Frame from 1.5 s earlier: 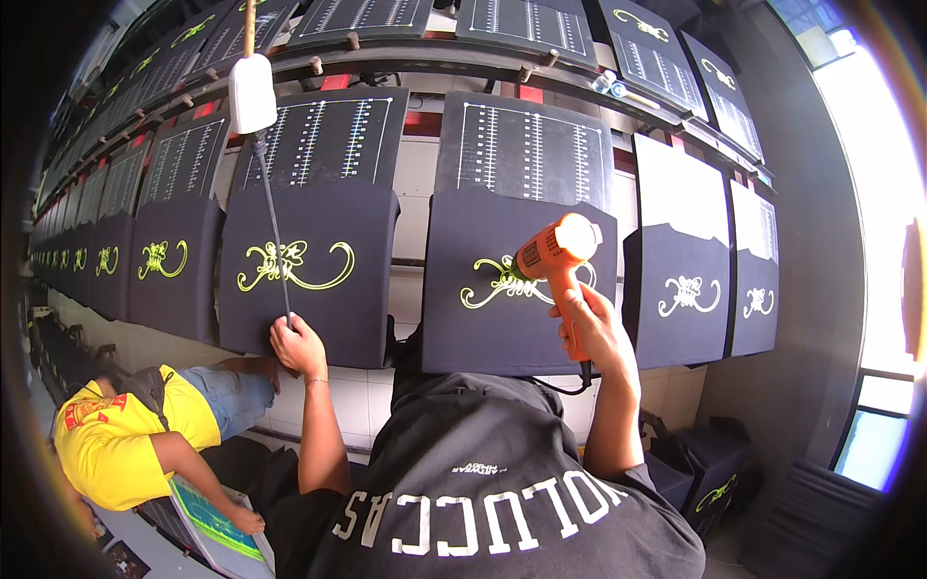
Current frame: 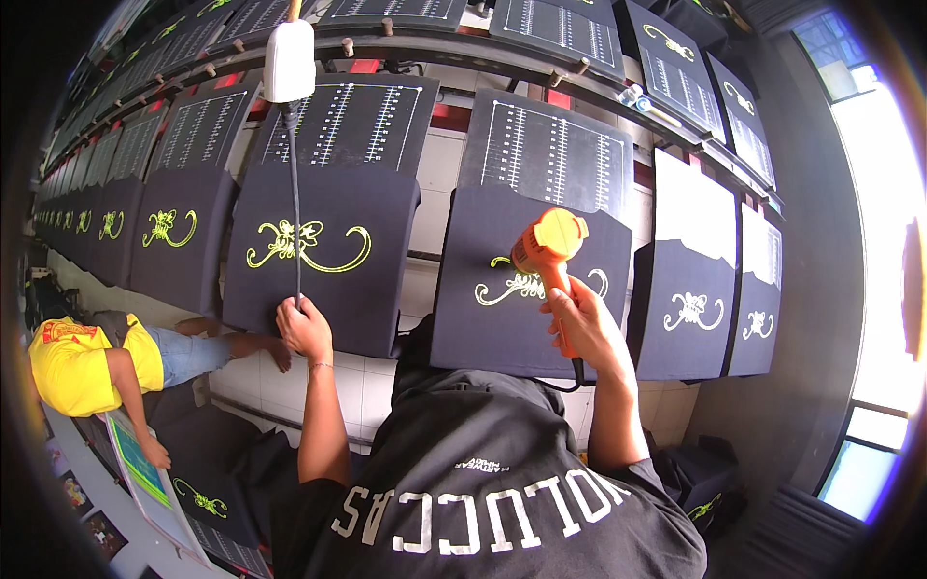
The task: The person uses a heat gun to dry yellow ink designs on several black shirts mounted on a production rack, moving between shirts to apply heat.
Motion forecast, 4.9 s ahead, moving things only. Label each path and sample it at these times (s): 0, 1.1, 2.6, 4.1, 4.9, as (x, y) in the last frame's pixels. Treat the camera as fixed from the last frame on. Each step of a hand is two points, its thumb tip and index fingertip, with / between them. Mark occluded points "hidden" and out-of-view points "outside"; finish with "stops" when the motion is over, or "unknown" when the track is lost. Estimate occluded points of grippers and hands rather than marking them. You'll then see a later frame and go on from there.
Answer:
orange heat gun: (552, 258) (586, 282) (542, 293) (485, 283) (335, 210)
power cord with white socket: (290, 62) (279, 59) (188, 110) (92, 150) (152, 144)
left hand: (300, 297)/(296, 302) (298, 295)/(295, 300) (232, 291)/(226, 291) (155, 302)/(151, 298) (157, 281)/(152, 281)
right hand: (555, 291)/(548, 290) (589, 312)/(579, 307) (538, 326)/(531, 323) (480, 315)/(480, 308) (324, 240)/(333, 246)

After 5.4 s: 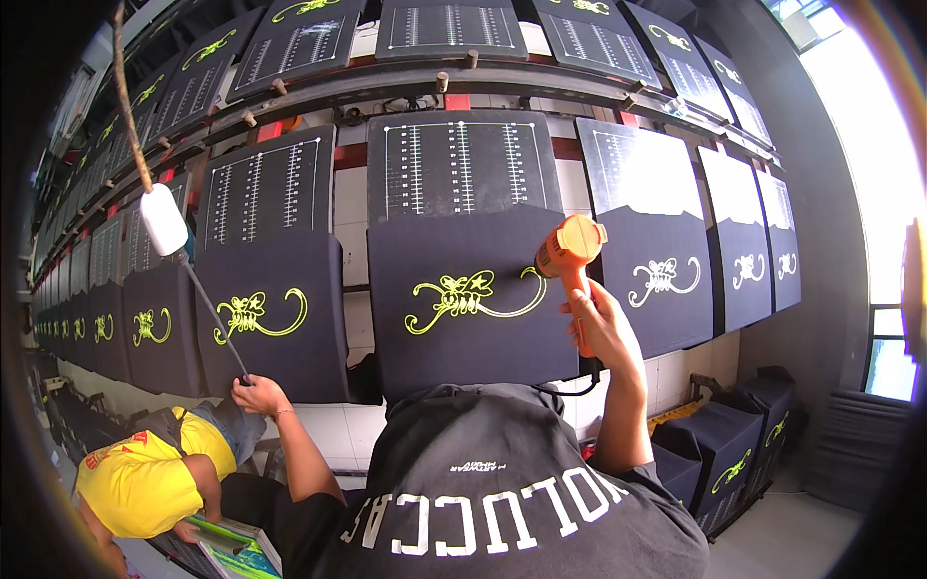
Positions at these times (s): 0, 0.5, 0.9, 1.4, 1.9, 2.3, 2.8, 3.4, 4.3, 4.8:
orange heat gun: (572, 261) (583, 275) (579, 292) (564, 306) (541, 306) (520, 301) (504, 287) (516, 274) (482, 274) (465, 270)
power cord with white socket: (164, 220) (156, 223) (153, 223) (166, 197) (174, 190) (190, 191) (195, 199) (209, 198) (224, 191) (230, 181)
right hand: (577, 289)/(568, 286) (587, 306)/(578, 302) (585, 321)/(576, 316) (572, 338)/(563, 330) (553, 342)/(544, 332) (531, 334)/(524, 324) (513, 320)/(506, 318) (518, 305)/(514, 304) (491, 306)/(485, 302) (476, 302)/(472, 303)

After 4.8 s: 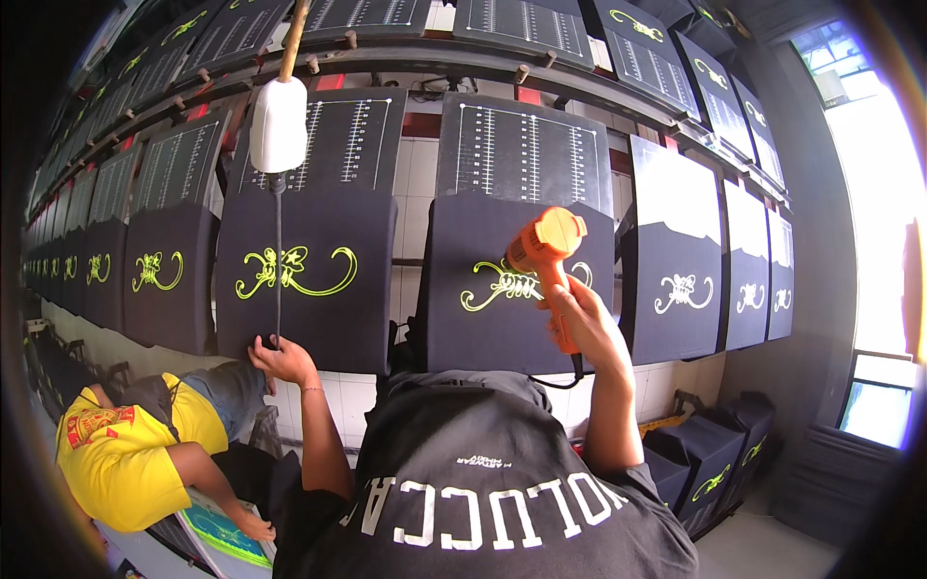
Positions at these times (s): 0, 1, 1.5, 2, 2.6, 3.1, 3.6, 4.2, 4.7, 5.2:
orange heat gun: (547, 255) (519, 256) (572, 273) (535, 279) (582, 291) (564, 288) (541, 285) (522, 305) (504, 302) (502, 290)
power cord with white socket: (278, 126) (297, 122) (284, 121) (274, 121) (265, 120) (242, 127) (309, 124) (306, 104) (311, 100) (301, 116)
left hand: (270, 337)/(257, 338) (272, 338)/(258, 338) (271, 338)/(257, 338) (271, 337)/(258, 338) (269, 337)/(256, 337) (265, 336)/(254, 337) (278, 336)/(262, 334) (276, 336)/(261, 334) (277, 337)/(261, 333) (257, 350)/(250, 342)
right hand: (557, 285)/(546, 286) (528, 288)/(520, 284) (578, 304)/(568, 300) (546, 312)/(534, 302) (589, 322)/(579, 313) (568, 320)/(556, 311) (543, 316)/(533, 311) (528, 341)/(520, 333) (512, 341)/(504, 332) (510, 324)/(502, 314)

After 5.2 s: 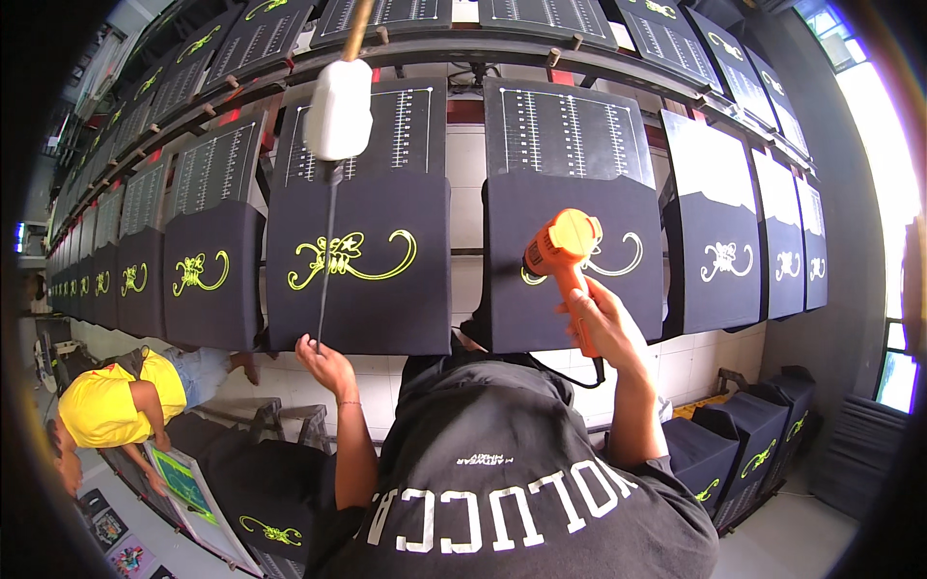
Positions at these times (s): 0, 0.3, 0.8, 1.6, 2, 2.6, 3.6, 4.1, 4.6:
orange heat gun: (563, 256) (548, 261) (388, 223) (403, 220) (409, 236) (388, 262) (327, 255) (326, 233) (336, 239)
power cord with white socket: (339, 111) (151, 207) (149, 193) (189, 190) (193, 181) (190, 177) (212, 167) (196, 181) (230, 173)
left hand: (311, 344)/(303, 337) (231, 355)/(225, 352) (190, 336)/(186, 334) (198, 330)/(196, 330) stops
right hand: (575, 288)/(564, 281) (550, 293)/(542, 286) (387, 254)/(395, 259) (394, 250)/(406, 250) (400, 266)/(410, 269) (382, 294)/(392, 294) (329, 286)/(338, 285) (325, 263)/(335, 261) (328, 271)/(342, 268)

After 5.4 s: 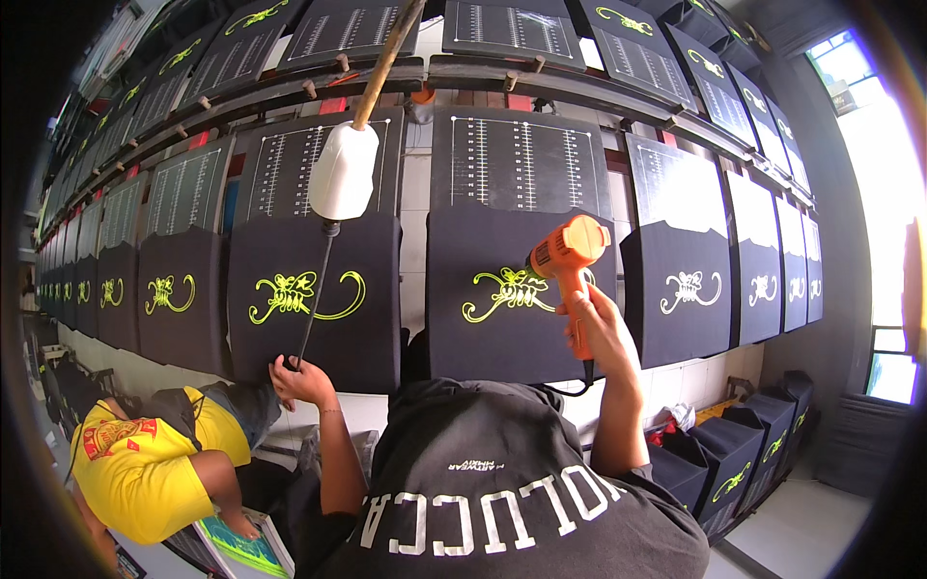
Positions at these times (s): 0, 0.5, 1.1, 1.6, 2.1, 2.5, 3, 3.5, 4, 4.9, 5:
orange heat gun: (569, 261) (539, 261) (562, 278) (505, 268) (511, 269) (551, 281) (567, 287) (570, 302) (561, 280) (544, 298) (545, 301)
power cord with white socket: (343, 171) (353, 158) (360, 148) (381, 145) (374, 149) (356, 148) (290, 153) (209, 131) (273, 113) (283, 104) (285, 104)
left hand: (290, 359)/(282, 357) (291, 357)/(283, 356) (291, 357)/(282, 356) (292, 359)/(284, 357) (292, 359)/(284, 356) (291, 358)/(283, 355) (252, 371)/(248, 362) (222, 357)/(218, 352) (234, 345)/(233, 346) stops
right hand: (577, 291)/(565, 288) (552, 294)/(541, 289) (566, 310)/(559, 302) (519, 303)/(510, 295) (525, 304)/(517, 297) (560, 315)/(550, 309) (567, 320)/(558, 312) (567, 335)/(562, 323) (559, 310)/(552, 305) (552, 331)/(543, 324) (554, 333)/(545, 325)

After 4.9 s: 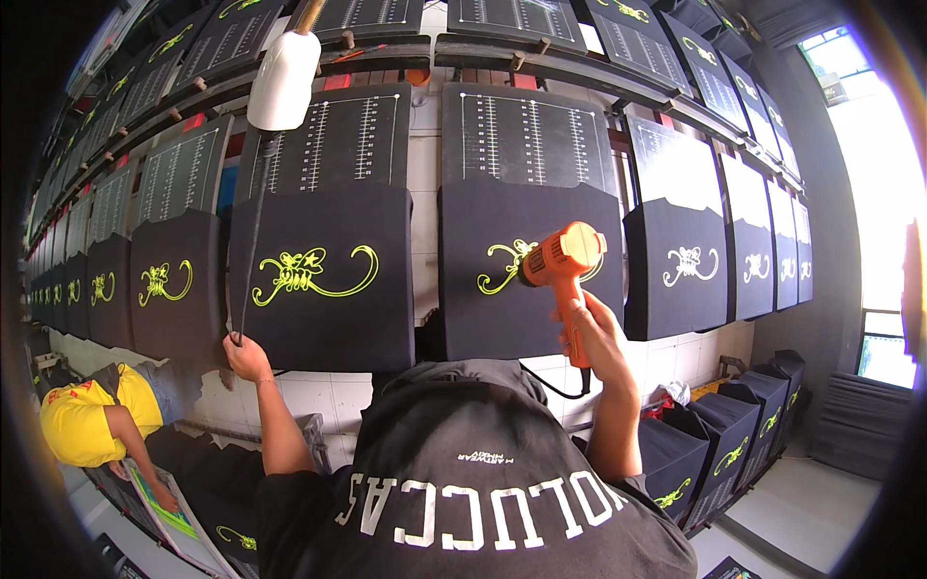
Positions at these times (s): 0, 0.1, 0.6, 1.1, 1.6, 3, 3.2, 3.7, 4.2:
orange heat gun: (565, 266) (566, 269) (553, 271) (527, 283) (518, 271) (497, 263) (393, 281) (314, 216) (338, 240)
power cord with white socket: (284, 81) (287, 81) (290, 72) (289, 64) (291, 64) (382, 72) (313, 76) (231, 96) (229, 151)
left hand: (234, 333)/(232, 335) (233, 334)/(232, 336) (234, 333)/(233, 334) (233, 334)/(231, 334) (234, 335)/(233, 332) (223, 353)/(212, 346) (178, 354)/(169, 348) (163, 342)/(153, 338) (156, 339)/(151, 338)
right hand: (575, 297)/(562, 292) (577, 299)/(565, 293) (558, 306)/(548, 297) (540, 319)/(529, 307) (530, 306)/(520, 293) (512, 315)/(505, 299) (423, 319)/(417, 305) (312, 283)/(331, 288) (335, 295)/(350, 309)

